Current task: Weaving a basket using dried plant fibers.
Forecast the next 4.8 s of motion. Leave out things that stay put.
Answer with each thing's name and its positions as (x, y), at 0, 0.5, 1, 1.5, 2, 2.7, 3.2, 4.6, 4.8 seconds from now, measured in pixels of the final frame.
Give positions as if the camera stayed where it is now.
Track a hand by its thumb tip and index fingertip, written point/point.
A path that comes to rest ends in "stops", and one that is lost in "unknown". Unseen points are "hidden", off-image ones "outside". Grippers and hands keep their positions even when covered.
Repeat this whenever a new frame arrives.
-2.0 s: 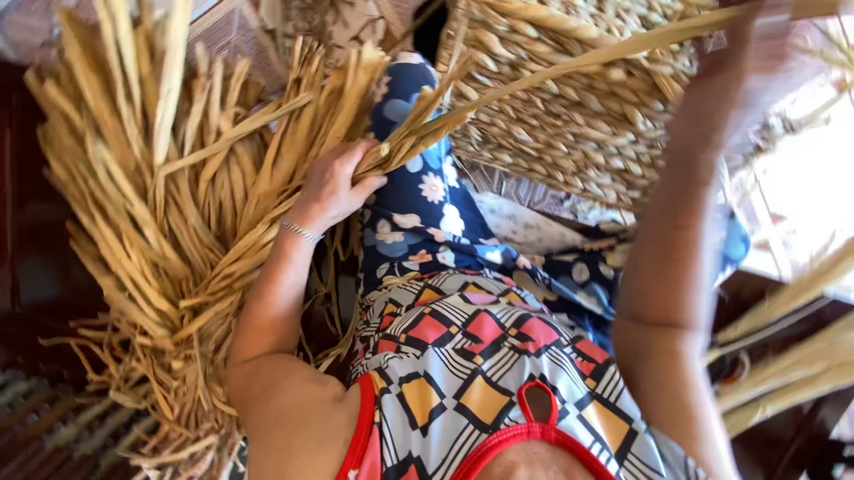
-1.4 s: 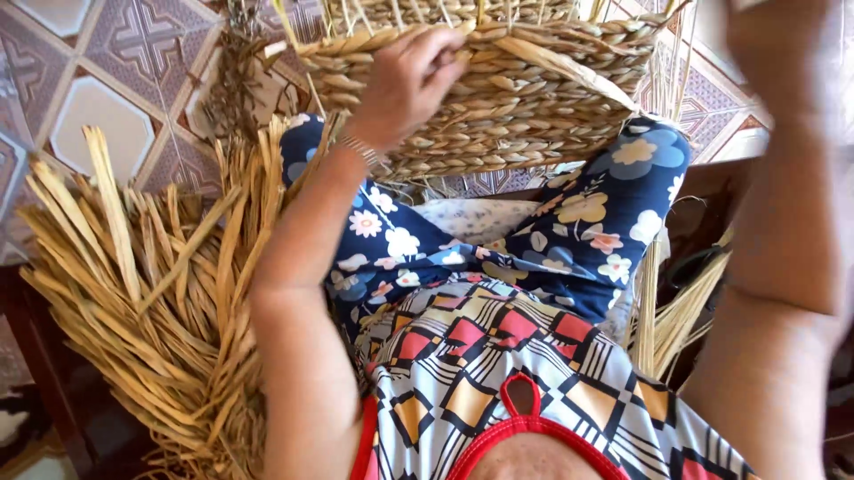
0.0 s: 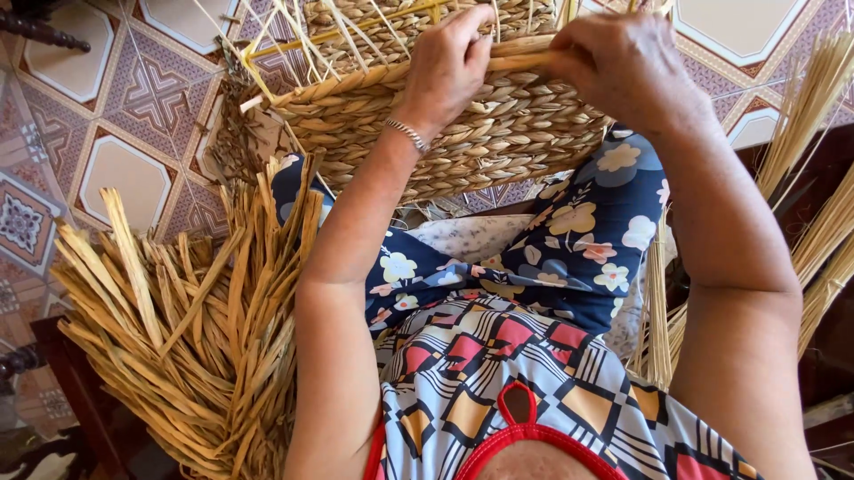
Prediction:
flat dried fiber strand: (520, 56) (498, 43) (545, 55) (548, 67) (563, 67) (539, 52) (540, 37) (549, 44) (557, 37)
left hand: (483, 34)/(495, 11) (521, 67)/(503, 52) (505, 42)/(501, 39) (487, 20)/(485, 14) (492, 28)/outside (506, 24)/(521, 17) (552, 71)/(529, 56) (564, 72)/(527, 62) (531, 48)/(525, 15)

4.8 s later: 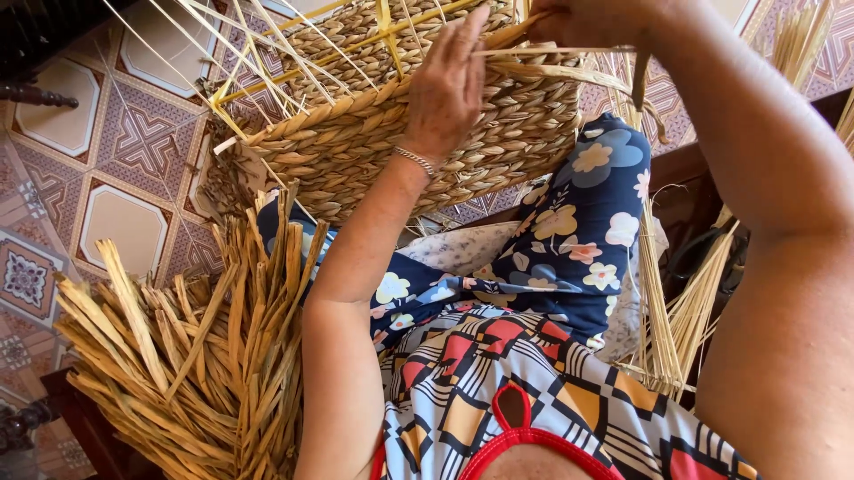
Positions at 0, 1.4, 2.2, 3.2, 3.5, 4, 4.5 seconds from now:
flat dried fiber strand: (514, 33) (540, 50) (525, 38) (525, 59) (528, 59) (512, 49) (527, 45)
left hand: (486, 48)/(476, 17) (478, 26)/(490, 7) (534, 74)/(500, 65) (488, 21)/outside (501, 21)/outside (499, 76)/(519, 23) (521, 58)/(514, 37)
right hand: (527, 40)/(539, 36) (544, 101)/(561, 72) (545, 19)/(558, 16) (533, 77)/(554, 56) (553, 68)/(563, 62) (536, 33)/(535, 23) (552, 34)/(564, 30)

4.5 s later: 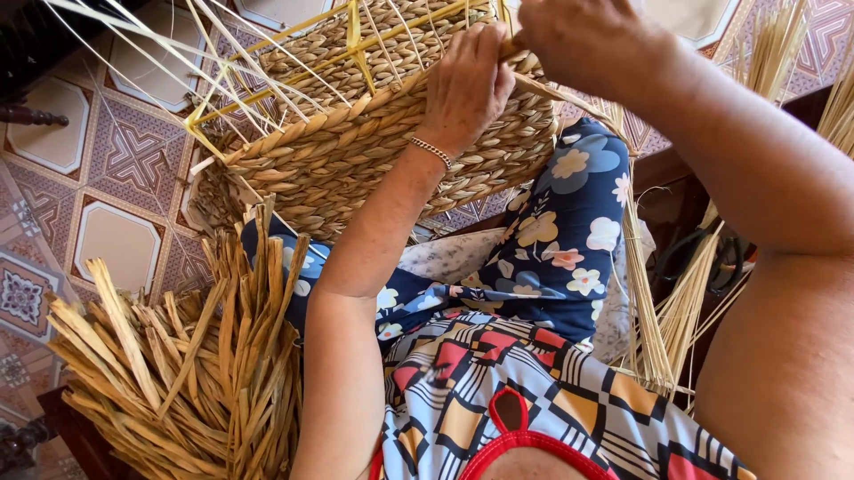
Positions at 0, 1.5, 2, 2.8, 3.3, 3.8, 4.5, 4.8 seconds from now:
flat dried fiber strand: (512, 47) (528, 77) (522, 35) (535, 46) (534, 46) (546, 78) (548, 61) (526, 40)
left hand: (507, 60)/(499, 39) (493, 34)/(500, 20) (520, 71)/(519, 51) (507, 43)/(503, 41) (501, 22)/outside (519, 30)/(523, 8) (509, 34)/(504, 13) (505, 6)/(489, 24)
right hand: (537, 35)/(548, 31) (548, 95)/(563, 73) unknown

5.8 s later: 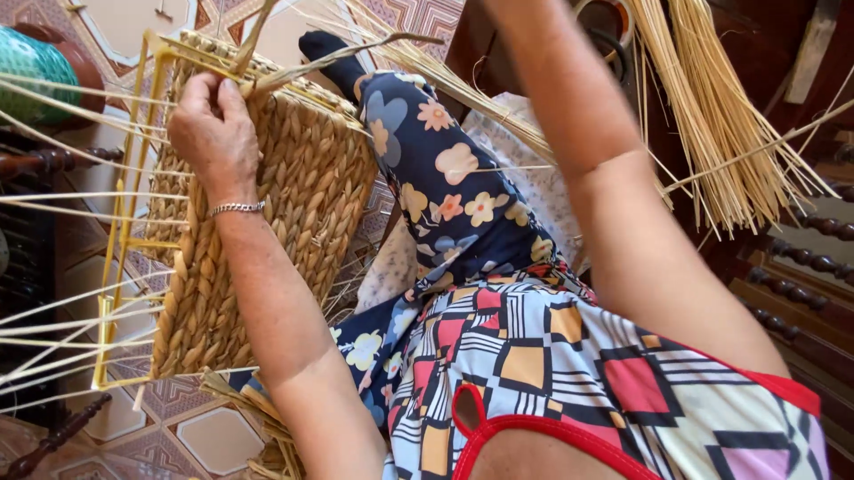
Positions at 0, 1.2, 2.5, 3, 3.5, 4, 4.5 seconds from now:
woven basket with yellow frame: (247, 220) (212, 249) stops
flat dried fiber strand: (320, 63) (371, 47) stops
tied bundle of thin pale strips: (480, 104) (580, 106) (550, 117) (534, 107) (517, 98) (501, 88) (476, 113)
single thin pale strip: hidden hidden (405, 176) (385, 164) (399, 163) (432, 156) (441, 142)
left hand: (225, 83)/(228, 82) (285, 88)/(251, 67) (309, 95)/(332, 90) (270, 93)/(286, 84) (310, 92)/(311, 82) (412, 104)/(414, 97) (403, 91)/(413, 88)
right hand: (361, 0)/(363, 9) (551, 37)/(551, 44) (539, 67)/(538, 82) unknown

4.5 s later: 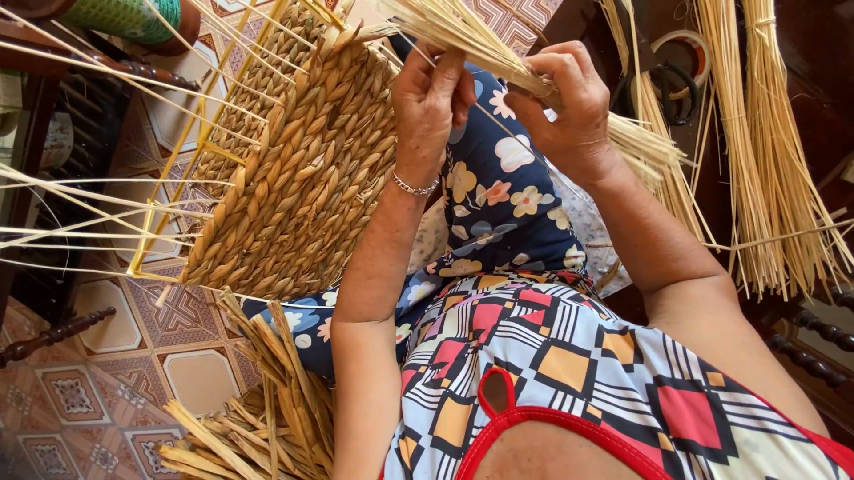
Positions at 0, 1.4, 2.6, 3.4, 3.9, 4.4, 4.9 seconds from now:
tied bundle of thin pale strips: (534, 83) (545, 99) (693, 26) (651, 62) stops
single thin pale strip: (487, 113) (490, 121) (302, 89) (315, 98) (346, 79) (329, 57) (373, 94)
left hand: (458, 53)/(467, 53) (476, 56)/(481, 55) (221, 56)/(238, 60) (282, 53)/(277, 42) (313, 47)/(331, 40) (296, 27)/(314, 22) (334, 58)/(342, 59)
right hand: (514, 84)/(527, 67) (533, 107)/(539, 98) (690, 3)/(686, 18) (482, 54)/(467, 46) unknown

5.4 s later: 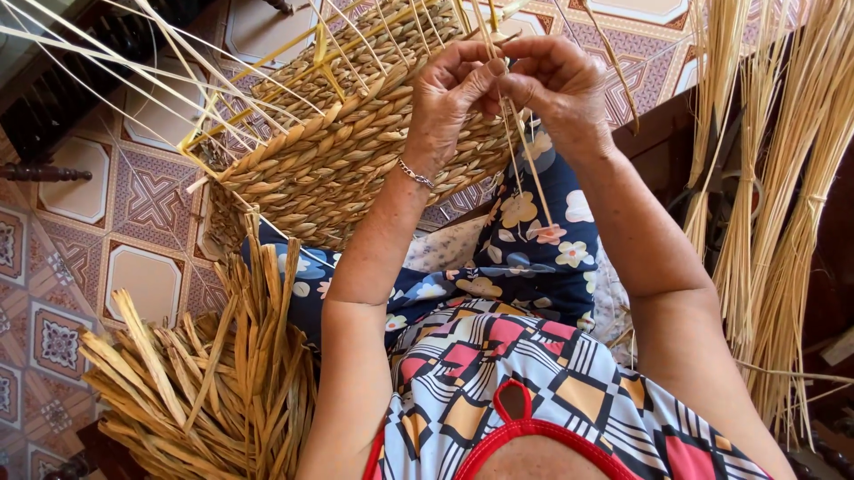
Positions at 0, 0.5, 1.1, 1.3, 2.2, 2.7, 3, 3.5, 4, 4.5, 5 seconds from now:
woven basket with yellow frame: (360, 131) (360, 131) (353, 117) (365, 110) (350, 117) (353, 110) (358, 116) (357, 120) (349, 127) (334, 139) (425, 123)
flat dried fiber strand: (536, 47) (536, 47) (555, 19) (559, 22) (578, 34) (583, 8) (332, 87) (513, 177) (509, 200) (517, 181) (606, 132)
single thin pale strip: (514, 113) (562, 143) (653, 116) (631, 137) (567, 136) (527, 135) (530, 149) (530, 149) hidden hidden hidden
left hand: (495, 68)/(498, 59) (536, 97)/(532, 92) (514, 17)/(512, 11) outside (513, 4)/outside outside/(473, 6) (386, 55)/(439, 60) (453, 112)/(486, 91) (494, 12)/outside (485, 42)/(475, 8) (347, 86)/(357, 61)
right hand: (508, 75)/(510, 50) (569, 61)/(569, 65) outside (714, 30)/(705, 23) (481, 35)/(482, 27) (491, 27)/(487, 25) outside outside outside/(475, 6) (493, 4)/outside outside

